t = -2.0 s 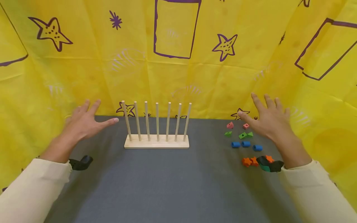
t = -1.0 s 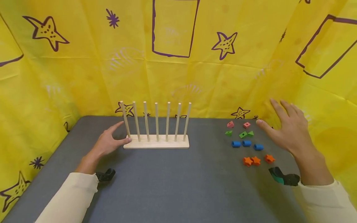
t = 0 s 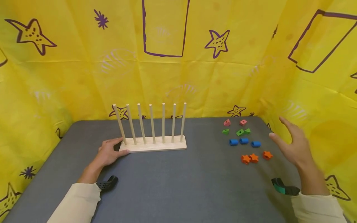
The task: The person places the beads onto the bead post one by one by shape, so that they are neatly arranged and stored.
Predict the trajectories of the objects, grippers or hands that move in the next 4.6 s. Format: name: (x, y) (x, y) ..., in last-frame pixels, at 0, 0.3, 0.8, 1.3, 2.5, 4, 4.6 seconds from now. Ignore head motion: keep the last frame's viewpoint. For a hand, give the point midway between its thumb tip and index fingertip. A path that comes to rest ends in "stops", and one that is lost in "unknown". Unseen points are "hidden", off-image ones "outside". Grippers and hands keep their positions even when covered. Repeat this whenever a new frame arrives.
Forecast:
orange star bead: (268, 155) (268, 155) (268, 155) (268, 155) (264, 148) (217, 114) (174, 102)
right hand: (277, 125) (280, 131) (278, 144) (273, 149) (261, 149) (214, 112) (169, 101)

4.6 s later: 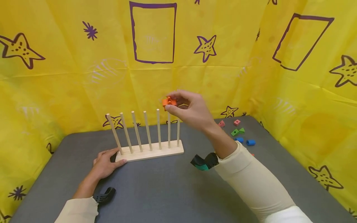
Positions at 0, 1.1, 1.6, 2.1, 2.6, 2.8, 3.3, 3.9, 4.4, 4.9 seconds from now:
orange star bead: (169, 103) (114, 103) (106, 106) (108, 112) (110, 118) (111, 121) (116, 128) (119, 138) (121, 146) (121, 150)
right hand: (164, 104) (107, 104) (98, 105) (99, 111) (105, 114) (106, 117) (108, 127) (111, 138) (115, 145) (117, 149)

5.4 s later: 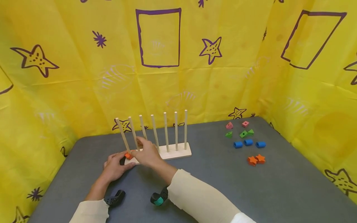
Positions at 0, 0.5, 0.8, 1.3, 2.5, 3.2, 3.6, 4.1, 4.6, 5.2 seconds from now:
orange star bead: (261, 159) (261, 159) (261, 159) (261, 159) (261, 159) (261, 159) (261, 159) (259, 158) (260, 156) (256, 149)
right hand: (129, 145) (137, 133) (148, 129) (184, 124) (259, 134) (263, 146) (259, 152) (257, 158) (257, 155) (254, 151)

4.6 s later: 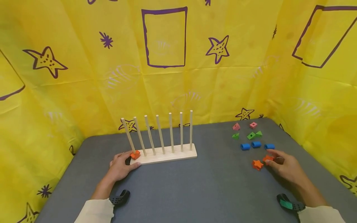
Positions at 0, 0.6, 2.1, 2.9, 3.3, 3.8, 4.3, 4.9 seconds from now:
orange star bead: (268, 159) (264, 152) (213, 117) (167, 106) (138, 104) (122, 104) (120, 112) (124, 117)
right hand: (265, 157) (262, 154) (212, 116) (164, 104) (134, 101) (114, 102) (110, 111) (117, 114)

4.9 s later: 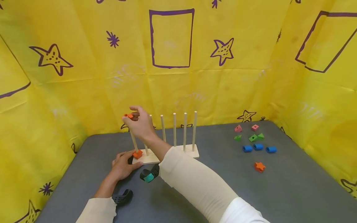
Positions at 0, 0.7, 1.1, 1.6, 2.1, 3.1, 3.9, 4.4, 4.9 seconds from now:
orange star bead: (129, 116) (133, 128) (135, 135) (135, 143) (137, 148) stops
right hand: (122, 113) (126, 128) (127, 135) (130, 141) (131, 146) (146, 137) (183, 131) (214, 134) (250, 135)

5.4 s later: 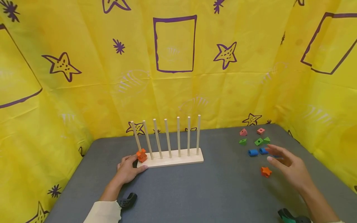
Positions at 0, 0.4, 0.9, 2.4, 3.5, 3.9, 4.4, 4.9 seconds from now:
orange star bead: (266, 172) (266, 172) (266, 170) (257, 153) (203, 118) (178, 111) (146, 107) (130, 111)
right hand: (268, 153) (269, 158) (261, 170) (255, 153) (200, 115) (173, 109) (140, 104) (122, 108)

